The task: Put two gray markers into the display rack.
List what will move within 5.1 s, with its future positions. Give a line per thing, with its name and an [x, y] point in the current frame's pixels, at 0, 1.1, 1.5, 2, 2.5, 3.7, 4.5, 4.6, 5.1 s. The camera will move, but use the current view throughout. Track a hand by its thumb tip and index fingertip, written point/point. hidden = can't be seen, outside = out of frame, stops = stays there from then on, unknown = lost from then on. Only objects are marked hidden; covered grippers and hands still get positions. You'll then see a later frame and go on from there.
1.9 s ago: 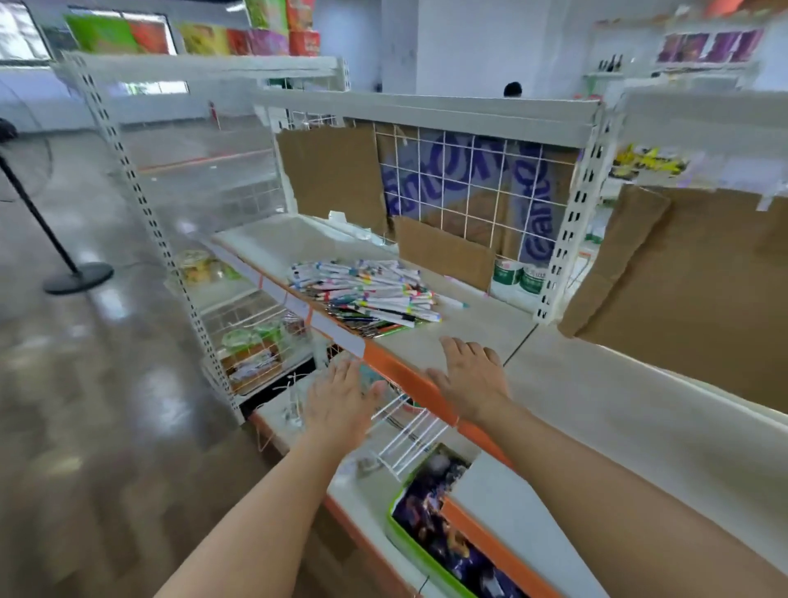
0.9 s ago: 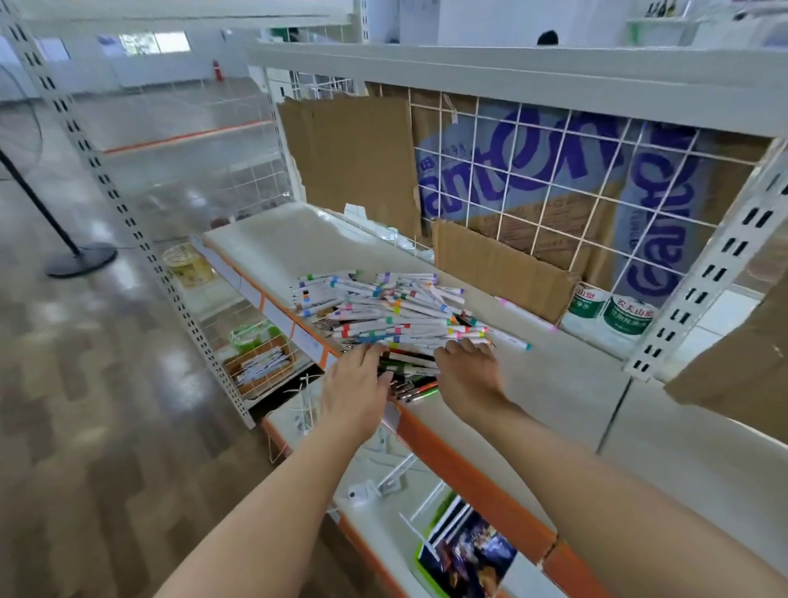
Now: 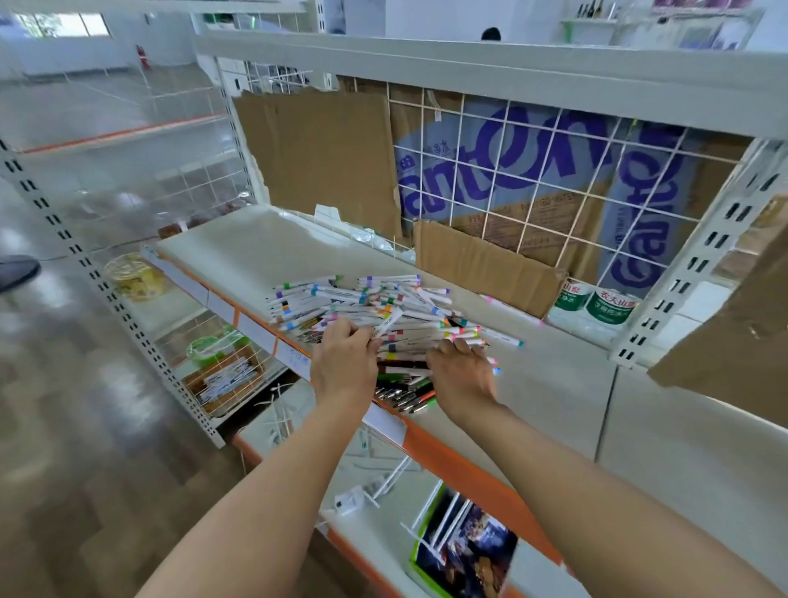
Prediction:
white marker with gray cap: [385, 324] [703, 426] outside outside hidden outside hidden hidden outside
left hand: [375, 332]/[368, 332] [674, 438]/[663, 431] outside outside unknown
right hand: [436, 362]/[430, 349] outside outside unknown

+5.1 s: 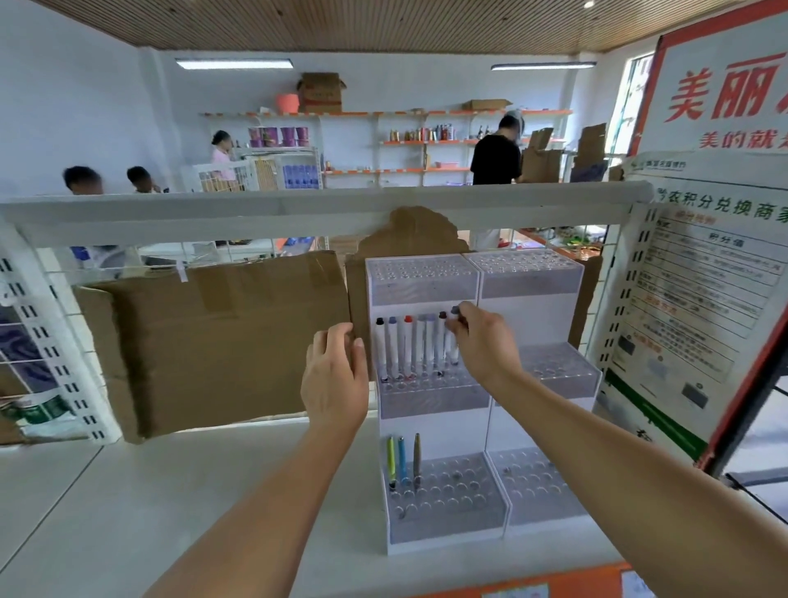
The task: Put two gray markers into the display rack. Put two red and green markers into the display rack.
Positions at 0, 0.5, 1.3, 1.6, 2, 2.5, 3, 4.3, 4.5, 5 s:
green pen: outside outside outside outside outside outside outside outside outside [231, 524]
red pen: outside outside outside outside outside outside outside outside outside [90, 509]
left hand: [353, 339]/[351, 327] [356, 344]/[352, 331] [317, 421]/[287, 405] [163, 524]/[123, 507] outside outside outside outside outside [72, 534]/[82, 528]
right hand: [451, 316]/[456, 329] [458, 320]/[459, 333] [344, 403]/[344, 379] [213, 500]/[223, 446] outside outside outside outside outside [228, 527]/[220, 552]

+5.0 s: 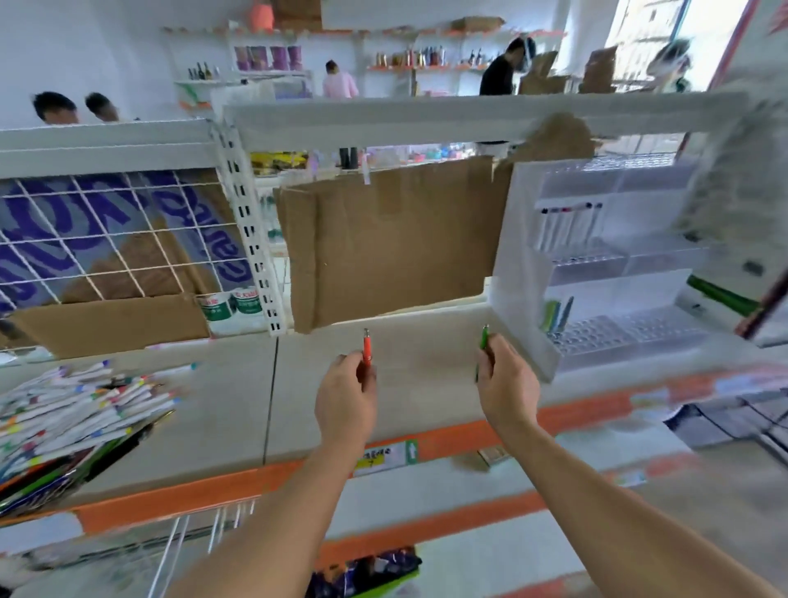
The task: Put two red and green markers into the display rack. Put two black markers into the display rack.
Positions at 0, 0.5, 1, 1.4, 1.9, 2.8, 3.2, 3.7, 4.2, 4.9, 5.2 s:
green pen: [483, 349] [648, 331] [610, 295] [582, 308] [573, 316] stops
red pen: [367, 350] [512, 325] [522, 298] [520, 305] [526, 304] [618, 291] [588, 308] [580, 315] stops
left hand: [366, 364]/[365, 363] [514, 337]/[509, 342] [523, 310]/[520, 310] [524, 318]/[520, 314] [532, 316]/[525, 308] [549, 304]/[519, 300] [533, 312]/[512, 306] [520, 319]/[504, 311] [473, 357]/[437, 344] [185, 533]/[117, 529] [94, 576]/[29, 575]
right hand: [484, 350]/[487, 363] [649, 331]/[653, 338] [615, 293]/[615, 299] [585, 302]/[591, 309] [580, 302]/[585, 304] [617, 286]/[626, 291] [589, 299]/[594, 302] [586, 305]/[589, 305] [520, 340]/[504, 321] [256, 454]/[246, 404] [180, 479]/[175, 437]

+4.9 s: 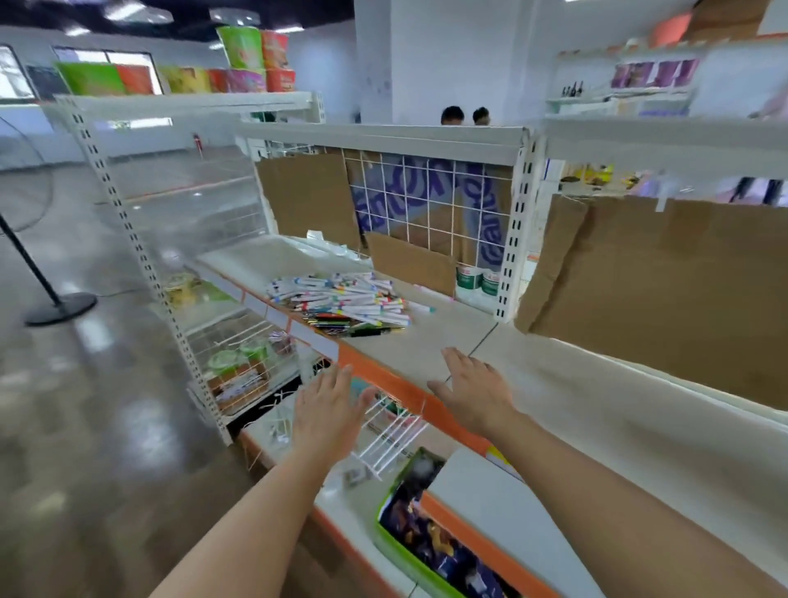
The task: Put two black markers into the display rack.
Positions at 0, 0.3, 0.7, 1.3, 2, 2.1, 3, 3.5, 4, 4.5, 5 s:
black pen: hidden hidden [363, 328] [359, 327] [389, 314] [393, 313] [522, 339] outside outside outside outside
black pen: hidden hidden hidden [361, 339] [372, 342] [373, 346] [443, 319] [652, 417] outside outside outside
left hand: [368, 384]/[346, 359] [328, 373]/[311, 355] [328, 336]/[314, 322] [338, 320]/[329, 308] [355, 335]/[368, 330] [354, 334]/[365, 328] [438, 324]/[441, 322] [645, 425]/[644, 425] outside outside outside
right hand: [425, 374]/[439, 343] [382, 359]/[394, 337] [372, 326]/[376, 321] [376, 331]/[370, 326] [389, 311]/[391, 309] [392, 310]/[394, 307] [526, 338]/[530, 342] outside outside outside outside

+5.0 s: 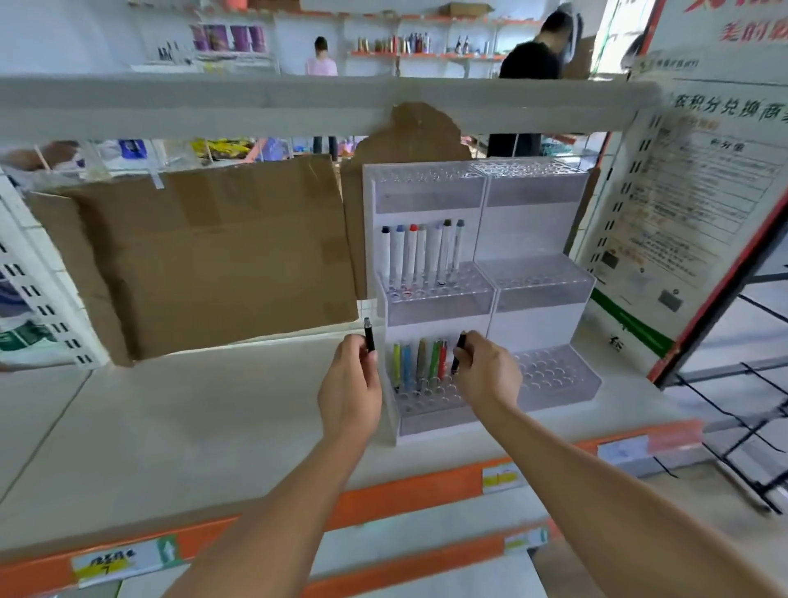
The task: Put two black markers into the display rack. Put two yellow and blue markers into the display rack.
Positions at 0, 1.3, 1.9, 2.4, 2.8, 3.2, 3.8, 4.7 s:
black pen: [369, 338] [474, 342] [465, 353] stops
left hand: [366, 349]/[361, 347] [369, 371]/[354, 357] [358, 366]/[348, 353] [354, 375]/[343, 361] [314, 402]/[283, 374] [61, 530]/[6, 511] outside outside
right hand: [468, 345]/[465, 355] [479, 327]/[480, 336] [472, 339]/[470, 346] [471, 345]/[476, 342] [386, 369]/[379, 345] [163, 445]/[160, 389] outside outside

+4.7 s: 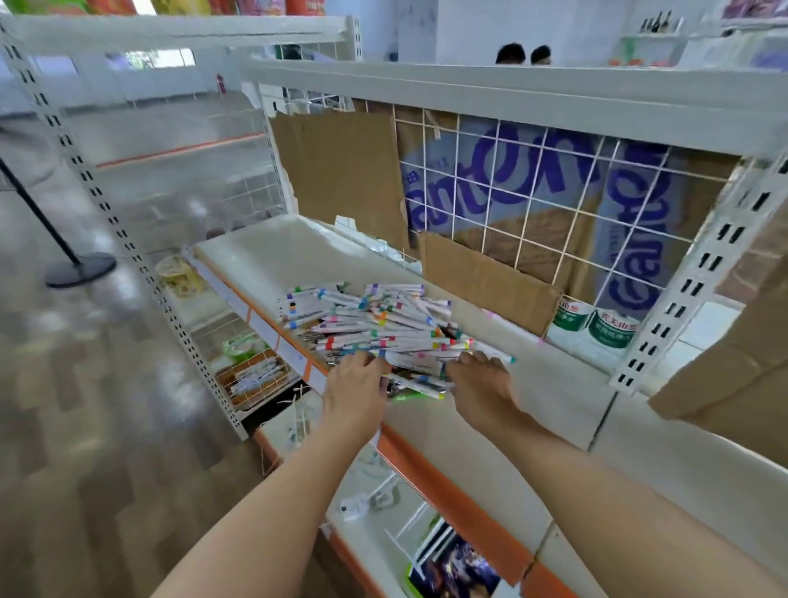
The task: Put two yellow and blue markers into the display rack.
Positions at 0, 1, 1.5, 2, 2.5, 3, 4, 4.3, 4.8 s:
white marker with blue cap: hidden [508, 325] [658, 423] outside hidden hidden hidden hidden hidden
white marker with yellow cap: hidden [436, 318] [532, 351] outside hidden hidden hidden hidden hidden
left hand: [385, 372]/[386, 363] [423, 321]/[431, 313] [523, 360]/[519, 364] outside unknown
right hand: [460, 379]/[449, 365] [519, 341]/[509, 315] [667, 418]/[670, 430] outside unknown

